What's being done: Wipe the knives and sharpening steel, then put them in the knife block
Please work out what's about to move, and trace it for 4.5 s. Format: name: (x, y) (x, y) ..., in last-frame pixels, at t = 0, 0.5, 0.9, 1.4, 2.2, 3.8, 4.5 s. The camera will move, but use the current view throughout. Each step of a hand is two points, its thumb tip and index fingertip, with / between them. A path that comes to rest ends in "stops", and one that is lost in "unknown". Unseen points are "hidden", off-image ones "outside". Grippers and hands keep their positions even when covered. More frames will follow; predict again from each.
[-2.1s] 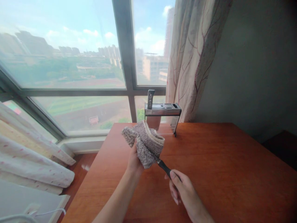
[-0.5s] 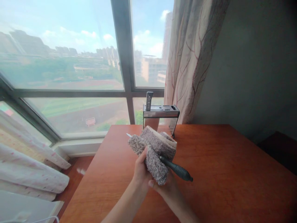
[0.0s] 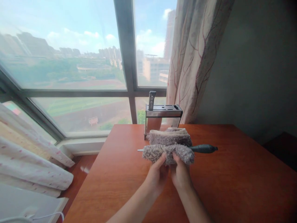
black-handled sharpening steel: (183, 149) (198, 132) (183, 128) (184, 133) (185, 137) (180, 143) (176, 142)
fluffy gray patterned towel: (168, 147) (184, 137) (172, 140) (177, 141) (192, 133) hidden (180, 138)
left hand: (165, 155)/(167, 149) (162, 152)/(162, 153) (163, 165)/(166, 169) (169, 161)/(171, 173) (168, 159)/(167, 165) (165, 159)/(163, 167) (164, 161)/(162, 169)
right hand: (172, 152)/(176, 143) (190, 135)/(193, 129) (179, 135)/(177, 131) (187, 132)/(179, 131) (212, 129)/(200, 125) unknown

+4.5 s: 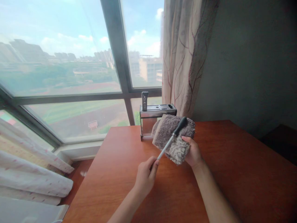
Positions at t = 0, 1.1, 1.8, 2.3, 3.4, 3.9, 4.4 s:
black-handled sharpening steel: (170, 142) (174, 144) (173, 144) (171, 142) (170, 143) (175, 148) (177, 153)
fluffy gray patterned towel: (174, 138) (181, 135) (177, 137) (174, 138) (178, 139) (182, 138) (185, 140)
left hand: (159, 162)/(157, 170) (159, 162)/(158, 167) (159, 161)/(159, 166) (159, 160)/(159, 168) (160, 161)/(159, 165) (162, 164)/(161, 171) (164, 165)/(165, 180)
right hand: (183, 136)/(177, 134) (190, 136)/(185, 133) (185, 138)/(181, 135) (183, 139)/(178, 136) (194, 134)/(184, 132) (190, 133)/(185, 128) (194, 135)/(189, 131)

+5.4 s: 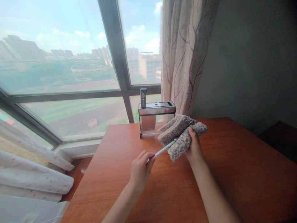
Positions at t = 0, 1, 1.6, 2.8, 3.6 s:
black-handled sharpening steel: (171, 144) (173, 146) (173, 148) (170, 146) (175, 151)
fluffy gray patterned towel: (181, 135) (183, 135) (182, 136) (181, 136) (187, 139)
left hand: (155, 157)/(155, 159) (160, 162)/(157, 166) (162, 163)/(160, 165) (157, 159)/(156, 163) (161, 163)/(162, 172)
right hand: (190, 128)/(185, 123) (192, 129)/(187, 124) (192, 129)/(185, 124) (195, 128)/(187, 124) (203, 129)/(190, 126)

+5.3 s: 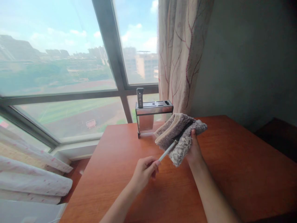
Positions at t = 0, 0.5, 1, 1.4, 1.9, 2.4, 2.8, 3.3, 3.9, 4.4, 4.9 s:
black-handled sharpening steel: (172, 146) (172, 144) (171, 148) (170, 144) (167, 143) (170, 146) (169, 142) (168, 143) (167, 139) (165, 138) (162, 135)
fluffy gray patterned towel: (179, 136) (180, 135) (178, 139) (175, 139) (176, 137) (171, 143) (173, 139) (172, 141) (168, 142) (169, 142) (170, 139)
left hand: (159, 161)/(159, 169) (161, 162)/(157, 166) (159, 162)/(163, 174) (162, 162)/(158, 162) (157, 158)/(156, 165) (160, 159)/(162, 167) (158, 158)/(158, 164) (160, 158)/(158, 161) (155, 156)/(154, 165) (157, 155)/(158, 161) (154, 154)/(156, 159)
right hand: (194, 129)/(183, 123) (192, 130)/(185, 124) (191, 131)/(181, 127) (184, 131)/(182, 128) (182, 130)/(182, 128) (181, 134)/(178, 129) (181, 133)/(178, 127) (178, 132)/(177, 130) (176, 133)/(174, 131) (171, 134)/(172, 133) (165, 144)/(173, 128)

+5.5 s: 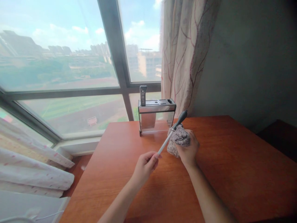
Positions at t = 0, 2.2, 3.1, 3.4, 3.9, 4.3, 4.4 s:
black-handled sharpening steel: (169, 137) (172, 143) (165, 133) (168, 134) (177, 135) (170, 130) (173, 135)
fluffy gray patterned towel: (178, 140) hidden (158, 149) (162, 147) (169, 146) (162, 148) (165, 147)
left hand: (159, 155)/(161, 160) (156, 155)/(152, 163) (158, 153)/(157, 156) (159, 155)/(163, 157) (163, 164)/(167, 167) (156, 165)/(158, 165) (157, 167)/(160, 166)

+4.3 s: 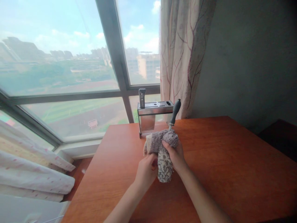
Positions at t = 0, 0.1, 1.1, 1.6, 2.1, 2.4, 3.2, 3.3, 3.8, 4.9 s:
black-handled sharpening steel: (168, 132) (171, 136) (172, 126) (158, 132) (160, 112) (157, 86) (153, 68) (154, 72) (154, 77) (155, 103)
fluffy gray patterned towel: (161, 150) (164, 148) (168, 154) (161, 163) (164, 161) (166, 165) (164, 165) stops
left hand: (156, 167)/(158, 167) (156, 169)/(159, 168) (158, 157)/(160, 159) (159, 114)/(158, 113) (162, 87)/(159, 93) (162, 55)/(155, 57) (158, 42)/(156, 38) (159, 46)/(155, 41) (155, 54)/(155, 50) (154, 95)/(157, 92)
right hand: (164, 140)/(165, 137) (167, 138)/(168, 135) (168, 141)/(167, 140) (158, 150)/(156, 144) (164, 147)/(162, 143) (165, 151)/(163, 145) (165, 149)/(163, 148) stops

